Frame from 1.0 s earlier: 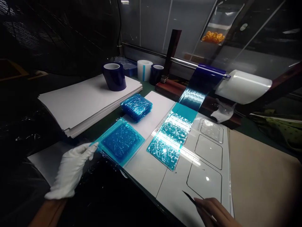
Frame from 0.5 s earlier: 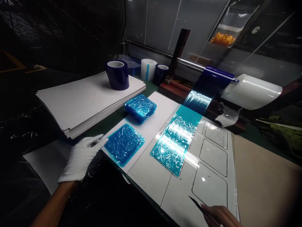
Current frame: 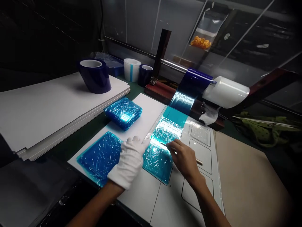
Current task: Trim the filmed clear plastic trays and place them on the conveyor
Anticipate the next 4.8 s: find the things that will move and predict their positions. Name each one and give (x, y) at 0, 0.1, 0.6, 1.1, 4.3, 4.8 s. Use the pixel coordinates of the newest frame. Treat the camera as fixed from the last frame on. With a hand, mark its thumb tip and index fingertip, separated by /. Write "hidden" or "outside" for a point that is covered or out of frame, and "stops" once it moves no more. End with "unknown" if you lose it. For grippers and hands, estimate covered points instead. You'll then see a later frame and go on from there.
slim metal trimming knife: (182, 153) (175, 142) (187, 146) (211, 179) hidden hidden
right hand: (169, 147)/(166, 148) (163, 138)/(160, 140) (175, 143)/(171, 148) (193, 165)/(188, 166) unknown

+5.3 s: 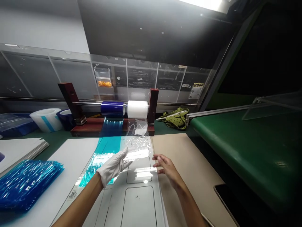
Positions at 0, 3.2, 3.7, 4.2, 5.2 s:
right hand: (158, 156)/(153, 157) (271, 114)/(263, 120) unknown

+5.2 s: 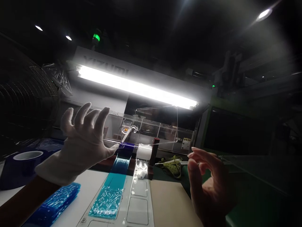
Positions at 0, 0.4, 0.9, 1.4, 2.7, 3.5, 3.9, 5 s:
clear plastic tray: (106, 129) (110, 134) (116, 223) outside outside outside outside outside
clear plastic tray: (158, 126) (156, 134) outside outside outside (164, 211) stops
curly clear plastic sprue: (130, 131) (129, 139) outside outside hidden (153, 201) stops
left hand: (120, 142)/(110, 107) (119, 149)/(112, 116) outside/(122, 193) outside/(117, 210) outside/(131, 221) outside/(126, 214) outside/(157, 220) outside
right hand: (190, 161)/(191, 153) (194, 170)/(196, 163) outside/(167, 203) outside/(153, 218) outside/(166, 218) outside outside outside

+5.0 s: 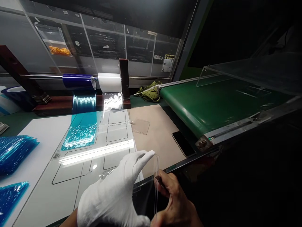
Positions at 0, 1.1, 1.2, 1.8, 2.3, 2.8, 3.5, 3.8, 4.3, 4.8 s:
slim metal trimming knife: (159, 181) (173, 156) (173, 156) (173, 156) (173, 156) (173, 156) (173, 156) (173, 156) hidden hidden
clear plastic tray: (152, 186) (110, 185) (109, 183) (102, 164) (115, 156) (114, 156) (112, 158) stops
clear plastic tray: (142, 127) (142, 127) (142, 127) (142, 127) (142, 127) (142, 127) (139, 124) (132, 134) (131, 156) (128, 162)
curly clear plastic sprue: (132, 122) (132, 122) (132, 122) (132, 122) (132, 122) (132, 122) (132, 119) (133, 130) (144, 148) (136, 150)
left hand: (146, 222)/(152, 152) (74, 167)/(127, 160) (75, 167)/(126, 159) (29, 177)/(88, 154) outside/(58, 164) outside/(59, 166) (41, 180)/(66, 154) (124, 172)/(100, 132) (131, 168)/(119, 131) (127, 166)/(119, 149)
right hand: outside/(151, 188) (140, 164)/(144, 139) (124, 186)/(128, 143) (110, 172)/(103, 138) (119, 162)/(110, 137) (118, 162)/(108, 136) (127, 114)/(129, 116) (129, 124)/(130, 128) (143, 142)/(139, 143) (128, 148)/(133, 157)

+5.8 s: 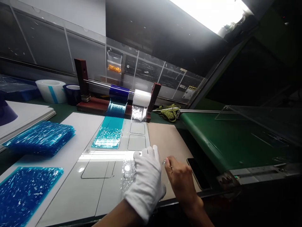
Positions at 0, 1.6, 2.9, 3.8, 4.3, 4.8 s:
slim metal trimming knife: hidden (174, 172) (164, 204) (181, 177) (182, 167) (182, 167)
clear plastic tray: (152, 175) hidden (165, 204) (162, 180) (145, 180) (140, 171)
right hand: (168, 159)/(166, 167) (187, 176)/(186, 176) outside/(169, 209) (177, 180)/(181, 176) (148, 192)/(168, 160) (144, 171)/(154, 152)

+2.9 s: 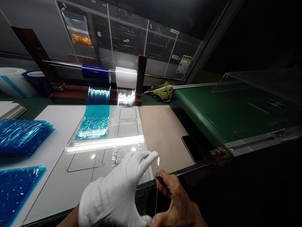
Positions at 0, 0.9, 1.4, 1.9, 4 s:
slim metal trimming knife: (159, 180) (177, 154) (178, 145) stops
clear plastic tray: (152, 188) (150, 164) (133, 165) (127, 157) (120, 146)
left hand: (148, 220)/(157, 152) (154, 177)/(151, 139) (142, 147)/(124, 127) (129, 135)/(123, 124) (82, 121)/(83, 121)
right hand: outside/(157, 191) (168, 161)/(173, 155) (137, 176)/(155, 143) (133, 157)/(140, 137) (131, 141)/(128, 126)

